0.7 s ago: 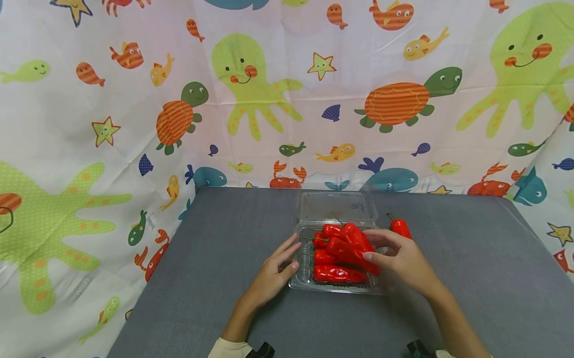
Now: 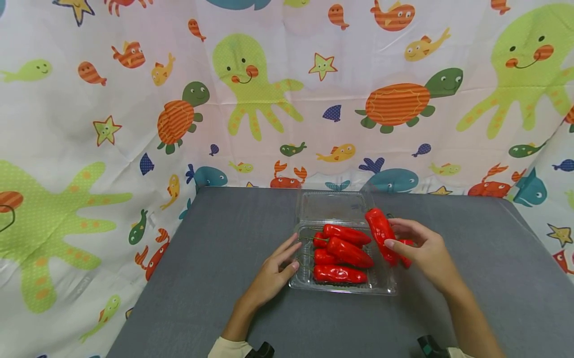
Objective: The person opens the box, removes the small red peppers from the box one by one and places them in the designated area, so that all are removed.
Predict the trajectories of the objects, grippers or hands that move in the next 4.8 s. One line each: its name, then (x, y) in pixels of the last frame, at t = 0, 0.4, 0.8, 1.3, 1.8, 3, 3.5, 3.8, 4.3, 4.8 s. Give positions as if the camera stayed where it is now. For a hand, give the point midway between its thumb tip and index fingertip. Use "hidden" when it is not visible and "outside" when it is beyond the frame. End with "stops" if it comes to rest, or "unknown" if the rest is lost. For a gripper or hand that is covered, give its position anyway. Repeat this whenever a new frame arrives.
small red pepper: (382, 235) (398, 232) (410, 229) (421, 230) (428, 233) (427, 243) stops
right hand: (388, 229) (404, 224) (416, 223) (426, 224) (431, 227) (432, 237) (431, 238) (432, 238) (433, 237) (433, 230)

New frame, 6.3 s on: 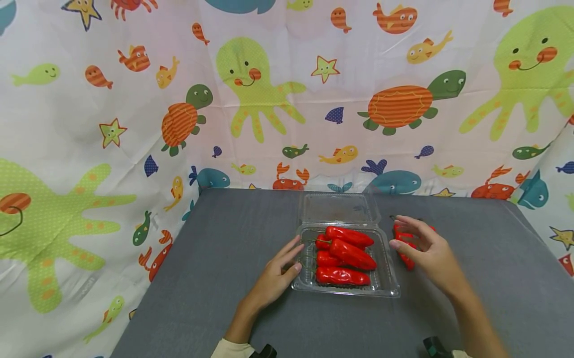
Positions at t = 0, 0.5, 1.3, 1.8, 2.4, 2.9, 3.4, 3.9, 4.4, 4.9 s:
right hand: (393, 228) (378, 235) (358, 245) (353, 250) stops

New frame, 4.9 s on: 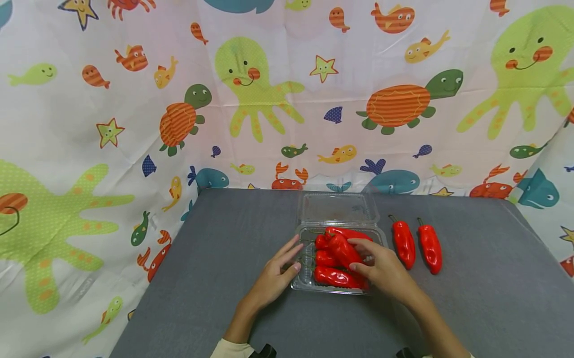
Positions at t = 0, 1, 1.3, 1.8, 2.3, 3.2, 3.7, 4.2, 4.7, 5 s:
small red pepper: (346, 252) (378, 242) (394, 240) (420, 232) (438, 231) (459, 241) (457, 250) stops
right hand: (350, 253) (380, 235) (396, 229) (424, 223) (440, 223) (464, 233) (463, 241) stops

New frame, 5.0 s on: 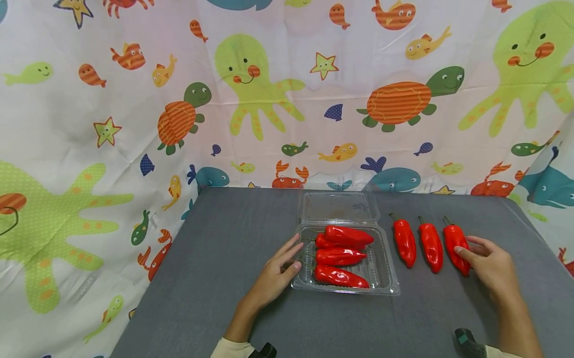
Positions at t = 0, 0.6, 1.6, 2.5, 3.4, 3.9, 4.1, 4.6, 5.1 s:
right hand: (464, 240) (469, 230) (427, 219) (382, 233) (354, 255) (346, 262) (345, 264) (339, 267) (338, 268)

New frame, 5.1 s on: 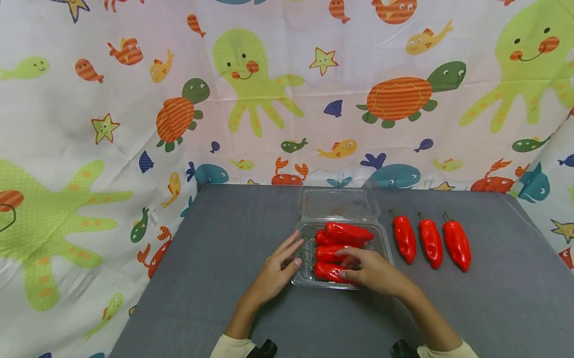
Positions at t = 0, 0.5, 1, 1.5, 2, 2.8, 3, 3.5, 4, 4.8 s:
small red pepper: (338, 273) (339, 274) (341, 273) (341, 268) (346, 257) (369, 242) (378, 238) (402, 231) (433, 223) (470, 225)
right hand: (338, 265) (339, 268) (339, 268) (341, 265) (346, 254) (370, 236) (380, 232) (406, 223) (438, 216) (471, 217)

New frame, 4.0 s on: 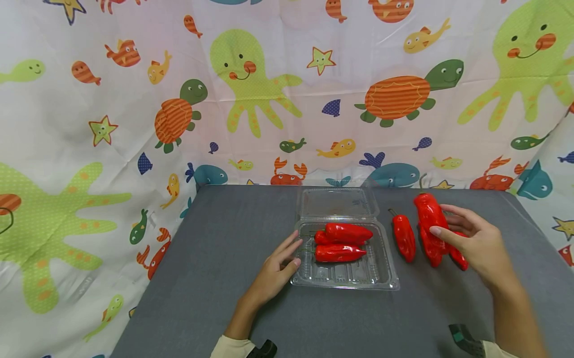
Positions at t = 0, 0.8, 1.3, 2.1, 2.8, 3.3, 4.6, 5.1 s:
small red pepper: (432, 222) (469, 223) (482, 231) (487, 246) (483, 247) (483, 246) stops
right hand: (437, 215) (470, 216) (487, 225) (494, 240) (492, 242) (494, 241) (470, 212) (446, 211)

